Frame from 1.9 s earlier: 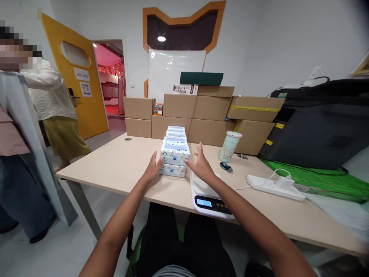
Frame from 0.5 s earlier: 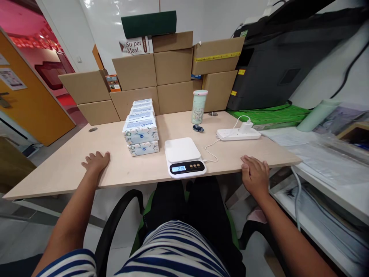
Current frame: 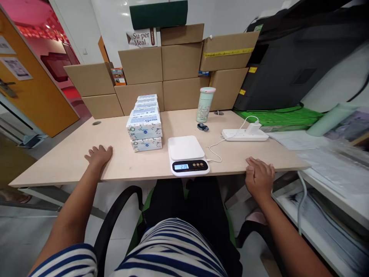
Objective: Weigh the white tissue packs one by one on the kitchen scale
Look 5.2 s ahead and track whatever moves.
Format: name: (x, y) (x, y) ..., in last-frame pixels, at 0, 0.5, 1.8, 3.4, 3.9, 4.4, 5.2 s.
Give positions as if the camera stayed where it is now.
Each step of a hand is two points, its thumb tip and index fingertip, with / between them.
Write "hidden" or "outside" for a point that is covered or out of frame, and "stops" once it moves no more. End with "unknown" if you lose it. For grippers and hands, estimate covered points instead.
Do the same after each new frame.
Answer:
white tissue pack with blue print: (144, 126) (144, 126) (144, 126) (152, 125) (185, 140) stops
right hand: (248, 167)/(244, 161) (248, 168)/(244, 160) (248, 169)/(244, 162) (164, 145)/(163, 125) (198, 151)/(198, 139) (205, 147)/(205, 141) (201, 149)/(201, 144)

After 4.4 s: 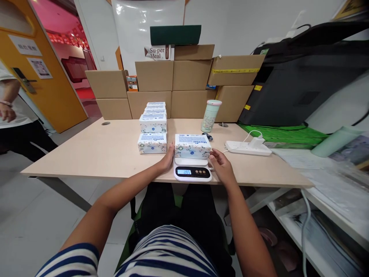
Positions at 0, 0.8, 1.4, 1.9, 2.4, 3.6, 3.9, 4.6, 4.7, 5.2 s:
white tissue pack with blue print: (192, 146) (192, 146) (192, 146) (192, 146) (192, 146) (173, 117) stops
white tissue pack with blue print: (153, 143) (153, 143) (153, 143) (153, 143) (153, 143) (153, 143) (153, 143) (153, 143) (153, 143) (146, 146)
right hand: (209, 155)/(209, 150) (205, 157)/(205, 152) (207, 156)/(210, 149) (211, 155)/(211, 150) (215, 151)/(213, 147) (172, 122)/(170, 119) (173, 122)/(170, 118) (168, 115)/(170, 109) (171, 111)/(174, 106) (155, 155)/(151, 139)

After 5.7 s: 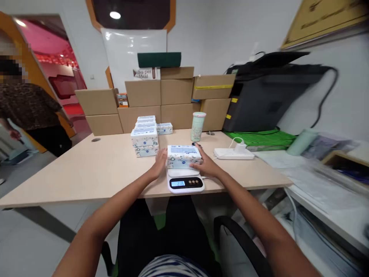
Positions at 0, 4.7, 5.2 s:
right hand: (189, 164)/(195, 140) (198, 152)/(195, 159) (192, 151)/(194, 142)

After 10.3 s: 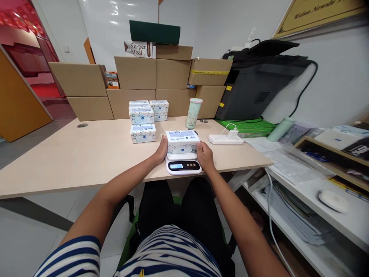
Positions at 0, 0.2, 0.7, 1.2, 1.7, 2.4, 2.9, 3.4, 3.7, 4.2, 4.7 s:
right hand: (198, 143)/(193, 143) (198, 143)/(193, 143) (197, 142)/(197, 138) (200, 143)/(204, 135) (200, 143)/(204, 134) (206, 145)/(205, 139) (229, 184)/(233, 174) (225, 164)/(244, 148) (223, 137)/(226, 125) (230, 144)/(230, 137) (219, 145)/(219, 138)

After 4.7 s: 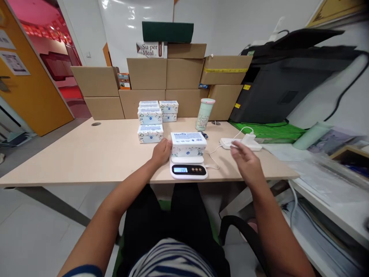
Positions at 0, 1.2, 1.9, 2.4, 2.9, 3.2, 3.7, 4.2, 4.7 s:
white tissue pack with blue print: (188, 144) (170, 122) (170, 117) (170, 121) stops
white tissue pack with blue print: (150, 133) (150, 133) (150, 133) (150, 133) (147, 132) (169, 117) (188, 144) stops
left hand: (169, 138)/(169, 150) (168, 144)/(169, 150) (171, 144)/(171, 143) (161, 142)/(162, 137) (132, 117)/(138, 122) (134, 111)/(144, 102) unknown
right hand: (230, 152)/(231, 143) (171, 125)/(168, 124) (170, 121)/(166, 119) (166, 122)/(163, 119) (149, 130)/(149, 129) (173, 130)/(182, 114) (199, 146)/(201, 140) (199, 149)/(197, 145) (196, 150)/(198, 147)

